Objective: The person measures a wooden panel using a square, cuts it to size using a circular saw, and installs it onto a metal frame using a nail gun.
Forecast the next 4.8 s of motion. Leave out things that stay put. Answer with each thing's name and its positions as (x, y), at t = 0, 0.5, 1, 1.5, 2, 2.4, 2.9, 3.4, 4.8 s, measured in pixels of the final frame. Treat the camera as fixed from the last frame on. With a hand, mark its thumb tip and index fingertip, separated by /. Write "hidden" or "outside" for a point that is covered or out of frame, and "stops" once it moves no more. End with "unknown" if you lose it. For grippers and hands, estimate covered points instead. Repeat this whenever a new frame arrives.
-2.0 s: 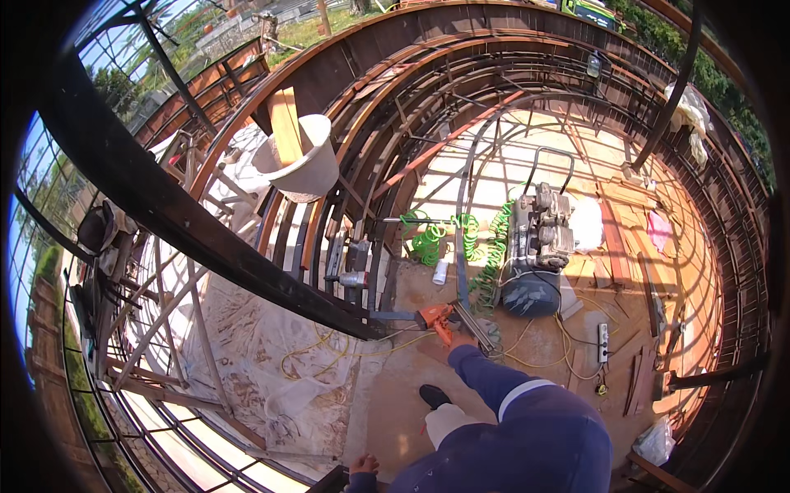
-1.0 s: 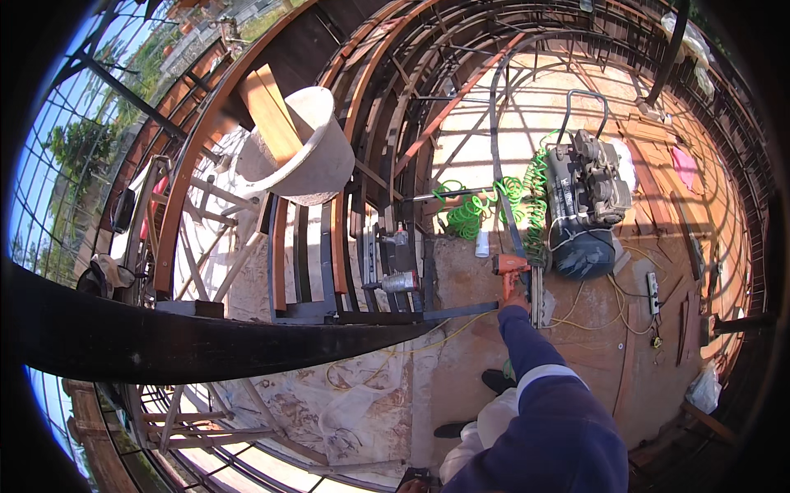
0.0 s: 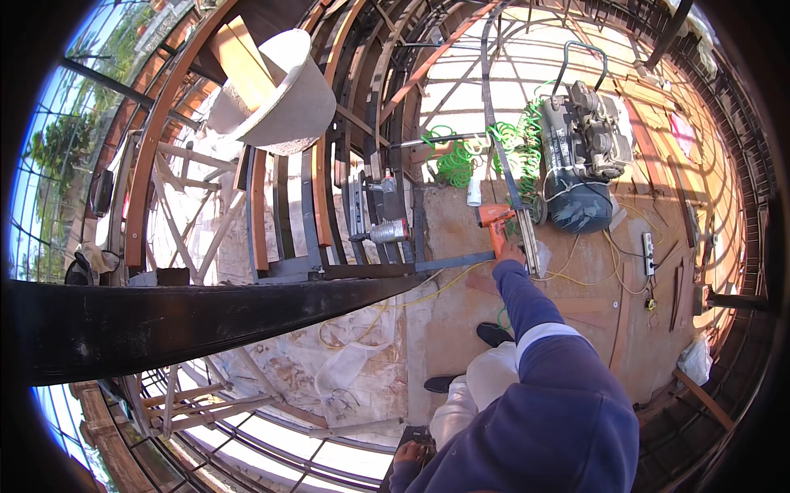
orange nail gun: (499, 223) (500, 229) (500, 255) stops
left hand: (412, 442)/(414, 441) (417, 435)/(417, 433) (418, 420)/(413, 410) (286, 425)/(288, 421) (156, 384)/(157, 384) (147, 348)/(148, 348) (147, 342)/(147, 341) (125, 362)/(121, 362) (544, 434)/(556, 429)
right hand: (494, 261)/(505, 245) (506, 268)/(514, 254) (465, 318)/(469, 306) (381, 317)/(383, 306) (325, 321)/(333, 314) (341, 338)/(356, 335) (335, 349)/(343, 344) (356, 358)/(368, 354) (533, 452)/(538, 442)

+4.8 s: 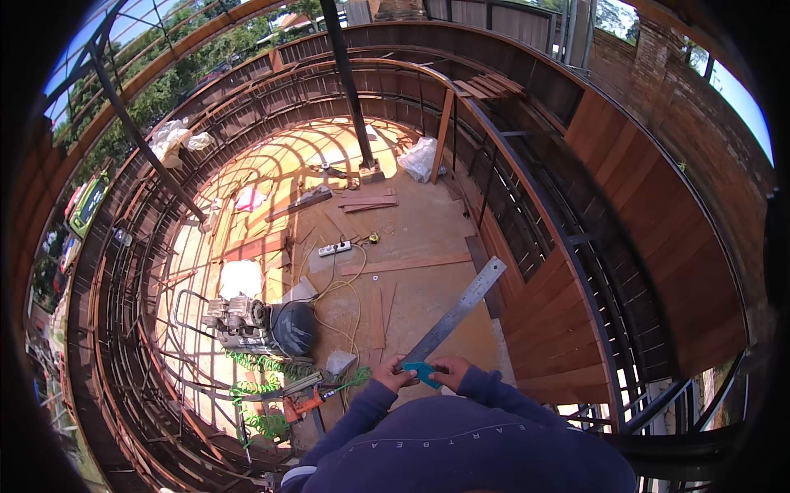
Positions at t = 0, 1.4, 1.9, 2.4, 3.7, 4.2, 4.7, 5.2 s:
steel try square with teal handle: (444, 325) (553, 139) (605, 159) stops
left hand: (415, 371)/(414, 360) (491, 171)/(496, 166) (504, 138)/(507, 136) (501, 143)/(499, 142) (499, 144)/(497, 143) (499, 144)/(498, 143) (500, 144)/(499, 143) (505, 139)/(506, 139)
right hand: (431, 377)/(429, 371) (531, 177)/(535, 173) (588, 174)/(592, 173) (589, 180)/(592, 177) stops

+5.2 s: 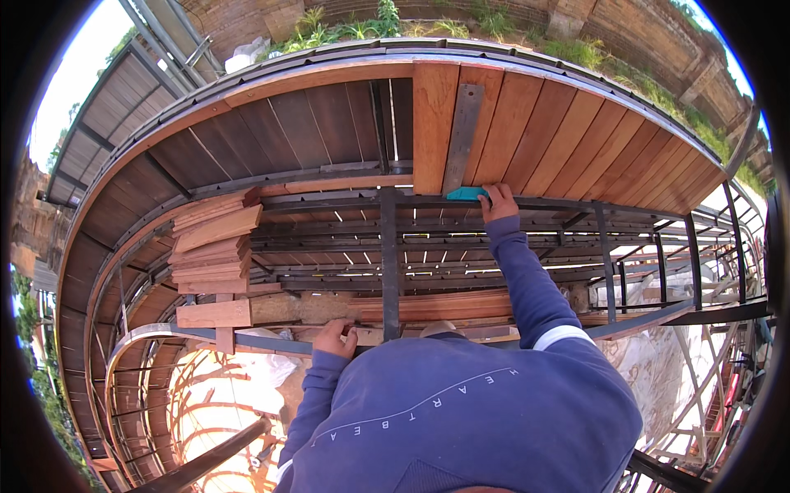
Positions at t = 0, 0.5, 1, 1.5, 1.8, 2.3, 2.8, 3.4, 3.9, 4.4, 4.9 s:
steel try square with teal handle: (459, 149) (456, 146) (460, 150) (461, 149) (461, 149) (461, 147) (456, 149) (415, 223) (341, 374) (387, 379) (331, 370)
left hand: (352, 327)/(348, 322) (426, 88)/(433, 69) (467, 87)/(472, 83) (464, 86)/(471, 83) (463, 86)/(470, 84) (455, 81)/(470, 84) (449, 83)/(465, 85) (349, 340)/(340, 321) (374, 381)/(375, 372) (414, 394)/(417, 380) (365, 394)/(369, 391)
right hand: (481, 197)/(485, 187) (478, 196)/(482, 187) (482, 197)/(485, 187) (483, 196)/(487, 187) (483, 196)/(486, 187) (487, 199)/(483, 187) (483, 199)/(481, 187) (448, 280)/(445, 273) (424, 369)/(420, 355) (459, 402)/(441, 390) (402, 402)/(387, 388)

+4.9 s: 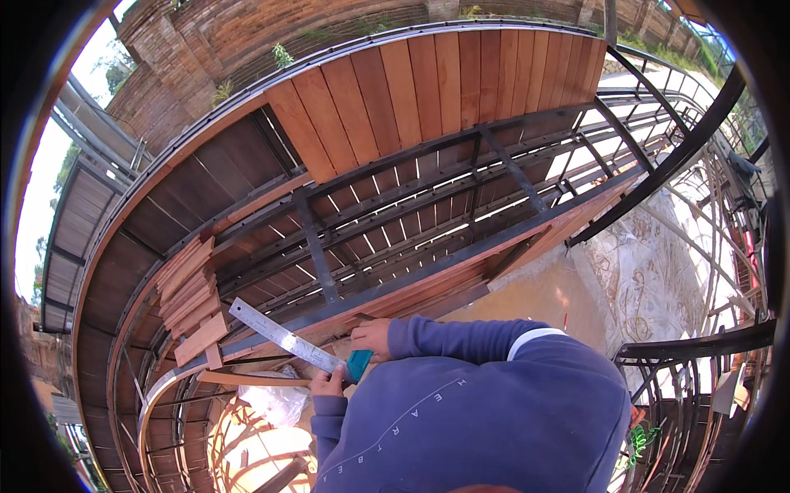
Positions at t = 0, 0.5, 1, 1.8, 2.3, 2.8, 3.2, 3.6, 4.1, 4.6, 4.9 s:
steel try square with teal handle: (300, 348) (298, 339) (308, 313) (215, 358) (192, 358) stops
left hand: (339, 364)/(343, 362) (333, 362)/(336, 361) (349, 341)/(350, 337) (257, 357)/(259, 352) (211, 359)/(213, 355) (206, 349)/(210, 350) (211, 347)/(219, 352) (211, 353)/(219, 354) (219, 366)/(224, 364) (246, 370)/(251, 372) (305, 386)/(308, 387)
right hand: (373, 361)/(354, 350) (365, 364)/(351, 350) (385, 342)/(368, 327) (315, 319)/(308, 296) (315, 314)/(324, 300) (317, 315)/(325, 301) (324, 310)/(329, 299) (322, 307)/(328, 298) (320, 312)/(330, 301) (326, 322)/(323, 312) (400, 389)/(404, 380)

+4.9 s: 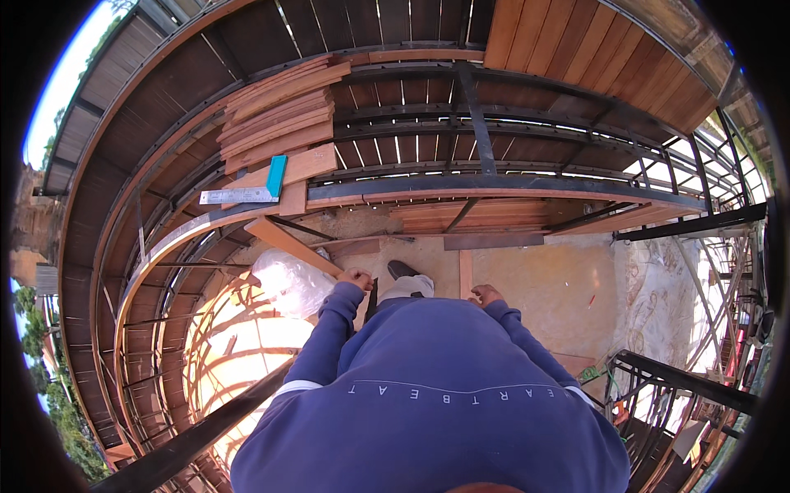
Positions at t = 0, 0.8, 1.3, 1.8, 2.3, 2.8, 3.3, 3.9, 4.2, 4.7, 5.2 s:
steel try square with teal handle: (248, 195) (248, 195) (248, 195) (248, 195) (248, 195) (248, 195) (248, 195) (247, 194) (209, 216) (195, 231) (217, 213)
left hand: (367, 272)/(367, 274) (358, 331)/(359, 334) (350, 327)/(350, 330) (350, 317)/(350, 316) (346, 324)/(346, 325) (357, 322)/(359, 323) (282, 227)/(290, 227) (269, 203)/(271, 209) (229, 221)/(229, 227) (218, 236)/(221, 238) (240, 223)/(246, 231)
right hand: (472, 301)/(475, 293) (492, 329)/(494, 328) (484, 353)/(488, 350) (476, 345)/(481, 345) (473, 341)/(477, 344) (482, 339)/(488, 341) (443, 282)/(446, 277) (384, 268)/(389, 262) (395, 262)/(401, 256) (417, 260)/(426, 260) (426, 273)/(433, 274)

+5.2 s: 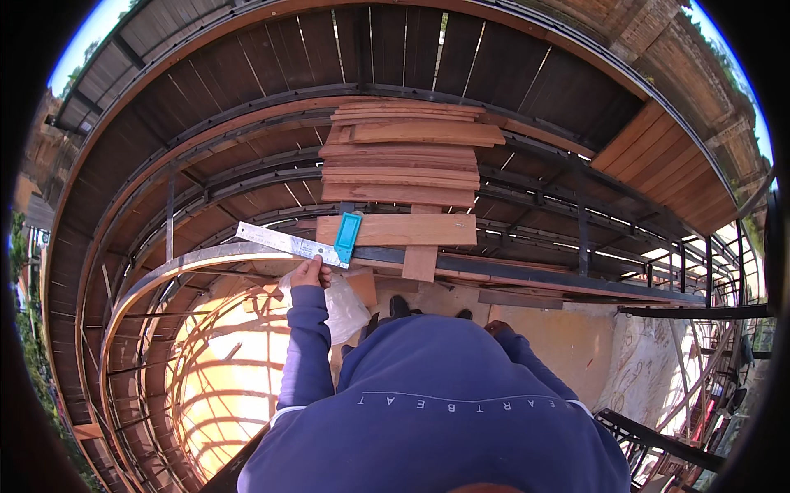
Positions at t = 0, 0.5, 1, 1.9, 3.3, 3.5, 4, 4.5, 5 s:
steel try square with teal handle: (304, 248) (328, 241) (328, 241) (328, 241) (328, 241) (328, 241) (328, 241) hidden hidden
short wooden plank: (427, 133) (434, 131) (428, 126) (563, 217) (593, 117) (594, 116) (608, 121) stops
left hand: (314, 255)/(320, 266) (376, 156)/(378, 134) (370, 134)/(376, 123) (589, 161)/(599, 139) (602, 99)/(595, 91) (597, 98)/(589, 90) (623, 86)/(626, 77) (620, 81)/(623, 74) (616, 77)/(619, 70)
right hand: (479, 331)/(482, 332) (482, 348)/(482, 345) (466, 378)/(471, 383) (578, 269)/(579, 256) (604, 277)/(608, 274) stops

